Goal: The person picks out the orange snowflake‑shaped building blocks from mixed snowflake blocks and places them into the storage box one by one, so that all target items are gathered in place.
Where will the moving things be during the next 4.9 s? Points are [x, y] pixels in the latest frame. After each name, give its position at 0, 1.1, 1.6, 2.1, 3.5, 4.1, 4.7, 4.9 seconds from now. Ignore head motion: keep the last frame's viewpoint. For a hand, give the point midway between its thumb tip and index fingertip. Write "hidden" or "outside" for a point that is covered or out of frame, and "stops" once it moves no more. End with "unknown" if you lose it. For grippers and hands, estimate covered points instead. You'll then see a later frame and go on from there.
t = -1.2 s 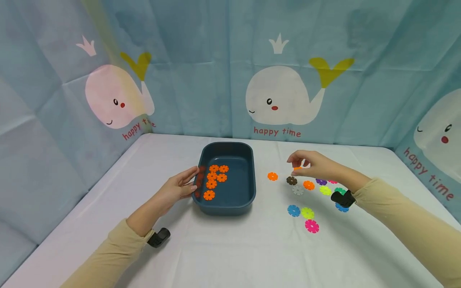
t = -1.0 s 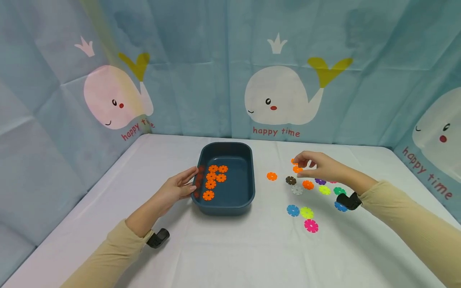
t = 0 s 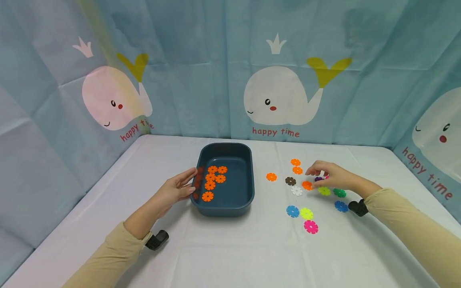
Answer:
orange snowflake block: [307, 186] [308, 186] [308, 186] [309, 186] [304, 174] [291, 172] [273, 174] [268, 172]
right hand: [306, 182] [305, 189] [306, 190] [307, 190] [301, 177] [289, 176] [272, 176] [265, 176]

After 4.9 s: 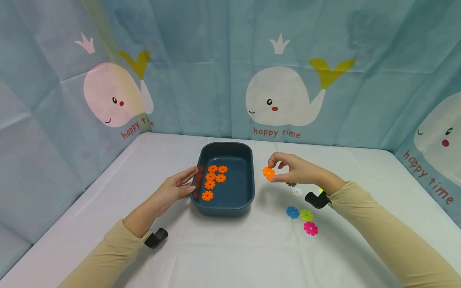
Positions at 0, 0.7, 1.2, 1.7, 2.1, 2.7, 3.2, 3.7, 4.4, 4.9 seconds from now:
orange snowflake block: [269, 173] [245, 178] [228, 182] [223, 184] [220, 186] stops
right hand: [266, 177] [242, 182] [225, 185] [219, 187] [217, 187] [215, 189] [215, 183] [230, 170] [271, 171] [291, 168]

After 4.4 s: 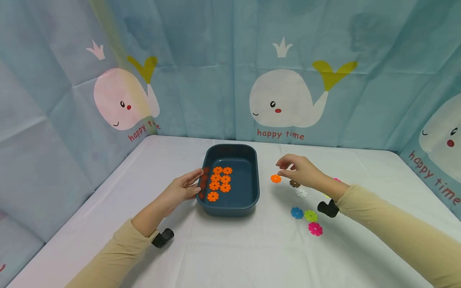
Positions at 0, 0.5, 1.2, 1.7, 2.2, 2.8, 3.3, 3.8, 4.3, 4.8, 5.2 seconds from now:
orange snowflake block: [302, 172] [302, 172] [302, 172] [302, 172] [302, 172] [302, 173] [303, 174] [303, 175] [297, 174] [285, 174] [272, 180]
right hand: [274, 172] [295, 168] [300, 173] [300, 175] [299, 176] [298, 176] [300, 177] [299, 177] [294, 179] [281, 179] [269, 185]

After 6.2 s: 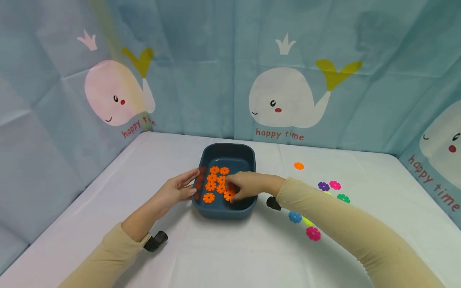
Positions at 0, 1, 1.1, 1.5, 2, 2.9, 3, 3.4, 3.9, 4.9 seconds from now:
orange snowflake block: [229, 195] [219, 201] stops
right hand: [225, 199] [214, 194] [218, 188] [251, 175] [272, 178] [270, 182] stops

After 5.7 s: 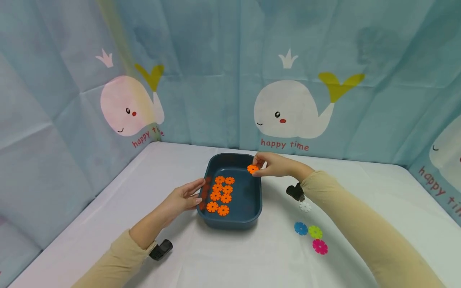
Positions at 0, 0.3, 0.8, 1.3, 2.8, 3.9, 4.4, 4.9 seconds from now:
orange snowflake block: [253, 169] [244, 170] [238, 178] stops
right hand: [250, 173] [242, 173] [235, 181] [237, 184] [292, 171] [302, 176] stops

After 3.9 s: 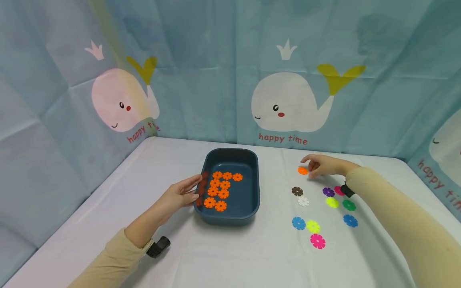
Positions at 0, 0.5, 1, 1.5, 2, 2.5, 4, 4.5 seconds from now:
orange snowflake block: [303, 170] [302, 171] [303, 171] [303, 171] [306, 173] [298, 173] [238, 181] [236, 187]
right hand: [301, 172] [299, 173] [299, 173] [300, 174] [303, 176] [295, 177] [233, 184] [232, 189]

